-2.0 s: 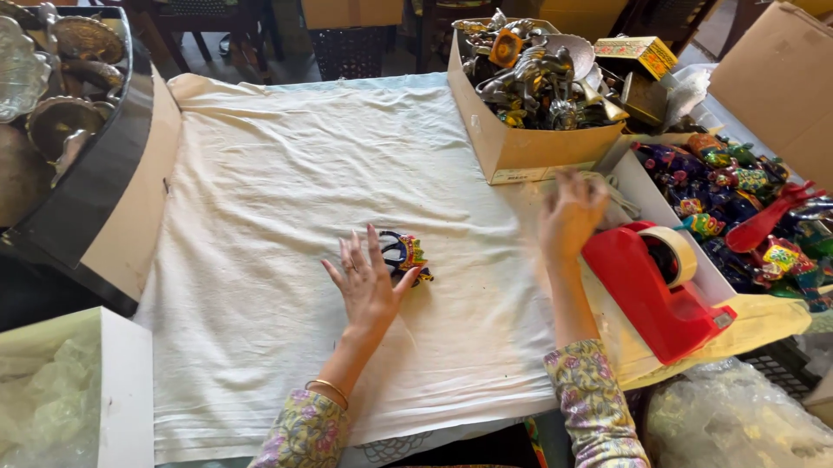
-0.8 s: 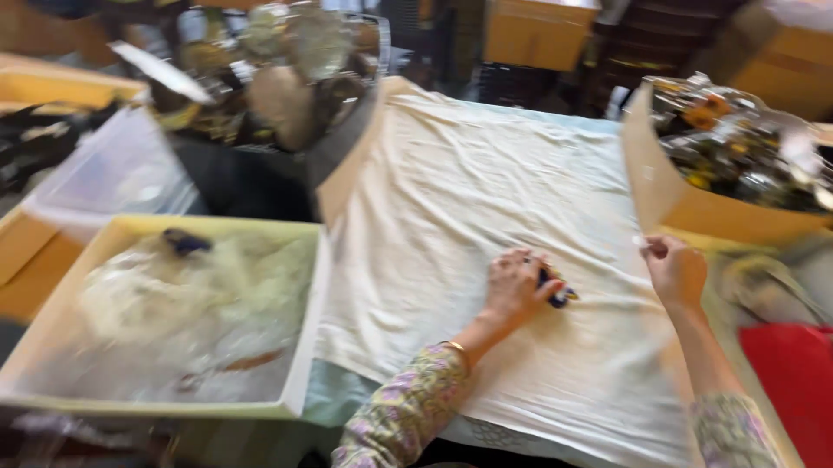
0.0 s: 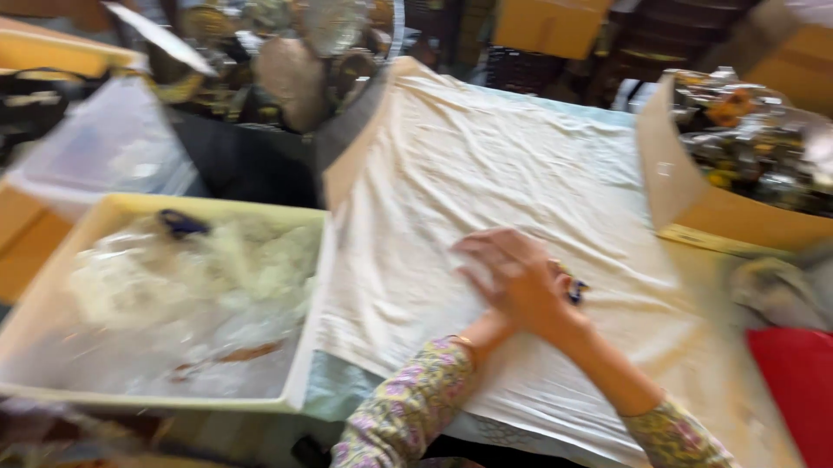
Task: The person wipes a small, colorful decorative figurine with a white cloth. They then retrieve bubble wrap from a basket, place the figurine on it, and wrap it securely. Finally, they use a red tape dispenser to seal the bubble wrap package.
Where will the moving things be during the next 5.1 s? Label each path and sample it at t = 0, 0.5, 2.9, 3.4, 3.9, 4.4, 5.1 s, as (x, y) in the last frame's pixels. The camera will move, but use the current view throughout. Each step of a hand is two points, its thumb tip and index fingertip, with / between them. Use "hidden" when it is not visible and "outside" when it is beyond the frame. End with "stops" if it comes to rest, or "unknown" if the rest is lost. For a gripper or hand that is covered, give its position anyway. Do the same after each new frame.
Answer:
colorful painted elephant figurine: (569, 286) (540, 277) hidden hidden (510, 252) stops
right hand: (465, 275)/(459, 251) (572, 294)/(583, 281) outside outside outside outside outside

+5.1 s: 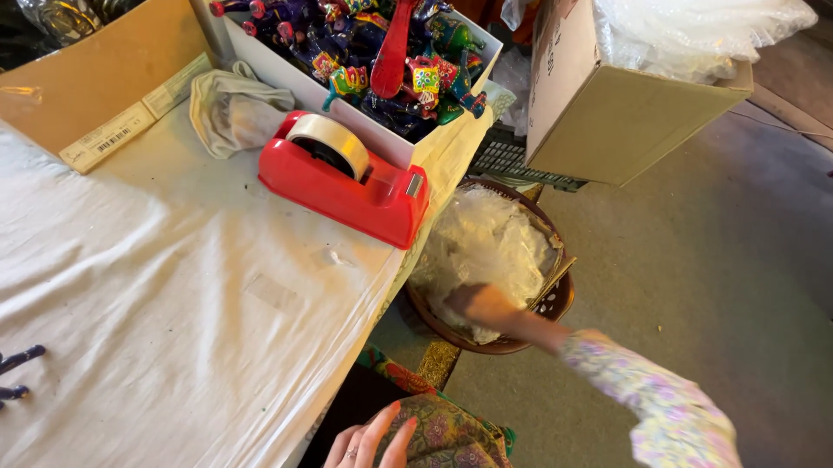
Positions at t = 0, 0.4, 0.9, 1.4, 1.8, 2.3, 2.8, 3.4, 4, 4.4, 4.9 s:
clear bubble wrap sheet: hidden (492, 268) (495, 308) (470, 328) (440, 388) (431, 422) outside (350, 445) outside outside outside
left hand: (396, 443)/(410, 420) (394, 436)/(410, 411) (480, 327)/(450, 305) (458, 342)/(441, 319) (424, 444)/(389, 363) (369, 446)/(353, 359) outside/(211, 411) (287, 459)/(254, 413) outside outside outside
right hand: (457, 303)/(449, 299) (523, 274)/(518, 259) (505, 308)/(500, 307) (462, 286)/(454, 276) (487, 289)/(473, 267) (471, 399)/(430, 350) (551, 239)/(534, 212) (510, 275)/(505, 263) (522, 284)/(523, 279) (451, 319)/(371, 284) outside

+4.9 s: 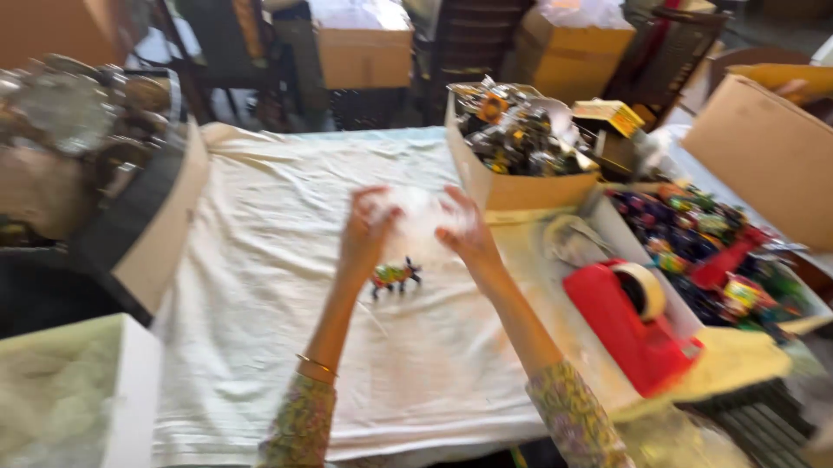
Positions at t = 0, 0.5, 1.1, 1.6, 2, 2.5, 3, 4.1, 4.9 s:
clear bubble wrap sheet: (416, 221) (436, 236) (440, 257) (449, 263) (453, 263) (429, 229) (414, 232) (436, 260) (435, 270)
left hand: (395, 211)/(384, 191) (432, 262)/(406, 203) (449, 232)/(425, 205) (427, 229)/(427, 234) (441, 260)/(422, 258) (418, 212)/(408, 224) (371, 200)/(361, 209) (440, 263)/(435, 205) (432, 242)/(430, 224)
right hand: (439, 230)/(450, 189) (472, 230)/(474, 221) (457, 243)/(462, 246) (472, 242)/(473, 238) (483, 241)/(486, 236) (456, 247)/(454, 248) (475, 248)/(477, 239) (456, 252)/(461, 250) (438, 260)/(444, 246)

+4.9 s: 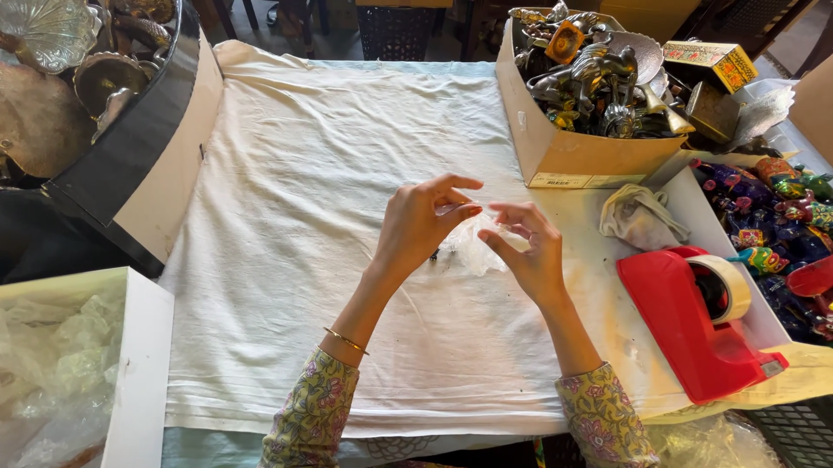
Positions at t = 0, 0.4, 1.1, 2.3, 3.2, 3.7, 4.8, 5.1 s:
clear bubble wrap sheet: (479, 242) (457, 226) (462, 229) (470, 263) (471, 251) (480, 246) (476, 241) (481, 219)
left hand: (480, 210)/(479, 187) (425, 164)/(410, 135) (449, 171)/(443, 156) (486, 201)/(473, 200) (479, 222)/(471, 211) (491, 218)/(477, 208) (463, 180)/(451, 187) (467, 187)/(439, 169)
right hand: (483, 230)/(491, 213) (496, 232)/(502, 230) (523, 213)/(550, 175) (501, 223)/(496, 214) (498, 236)/(515, 196) (501, 227)/(521, 199) (517, 219)/(526, 203) (505, 225)/(514, 220)

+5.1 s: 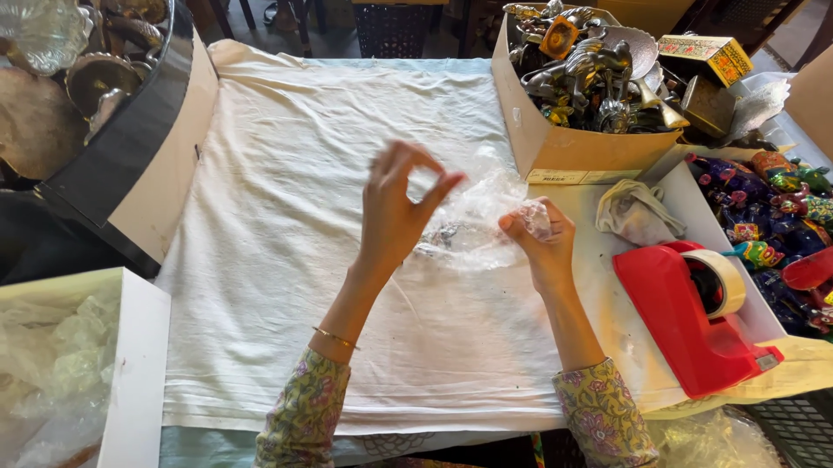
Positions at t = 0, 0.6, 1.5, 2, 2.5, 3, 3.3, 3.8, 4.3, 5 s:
clear bubble wrap sheet: (479, 218) (471, 225) (488, 217) (501, 212) (511, 208) (511, 201) (498, 225) (482, 231) (529, 228) (498, 201)
left hand: (465, 186)/(437, 168) (480, 204)/(448, 216) (486, 219)/(466, 208) (438, 206)/(432, 213) (417, 181)/(408, 188) (486, 220)/(480, 219) (515, 237)/(498, 192) (466, 183)/(466, 178) (506, 255)/(506, 183) (362, 154)/(391, 154)
right hand: (504, 224)/(512, 219) (509, 239)/(486, 222) (503, 221)/(514, 214) (570, 195)/(568, 204) (603, 195)/(599, 196) (493, 239)/(500, 195) (507, 227)/(512, 228) (495, 231)/(508, 242) (561, 207)/(569, 206) (618, 202)/(613, 177)

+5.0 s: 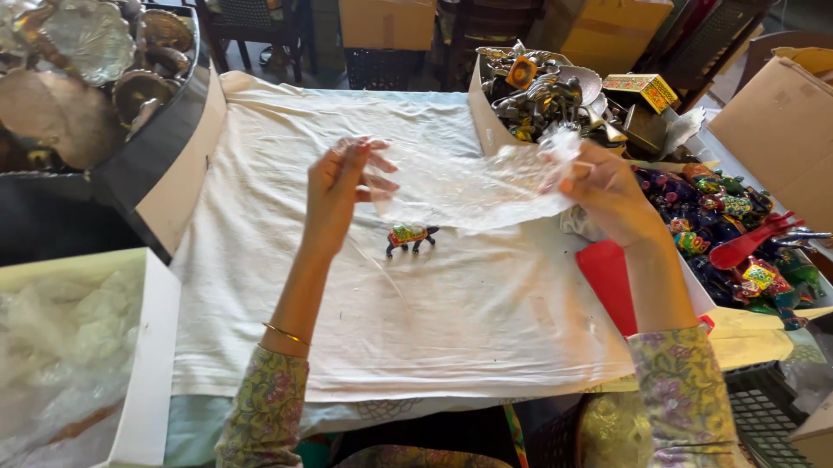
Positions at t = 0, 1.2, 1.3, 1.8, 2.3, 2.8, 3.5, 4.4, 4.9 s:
clear bubble wrap sheet: (471, 189) (421, 270) (421, 270) (410, 283) (401, 276) (403, 269) (410, 263) (410, 245) (421, 248)
left hand: (363, 144)/(385, 148) (352, 365)/(360, 332) (349, 324)/(355, 303) (375, 230)/(373, 243) (363, 221)/(360, 212) (384, 231)/(386, 207) (391, 234)/(390, 224) (376, 222)/(370, 210) (368, 267)/(357, 247)
right hand: (562, 183)/(559, 165) (504, 303)/(500, 297) (515, 308)/(490, 274) (408, 229)/(405, 201) (409, 233)/(412, 216) (382, 243)/(396, 200) (402, 239)/(409, 218) (393, 244)/(413, 231) (375, 277)/(374, 259)

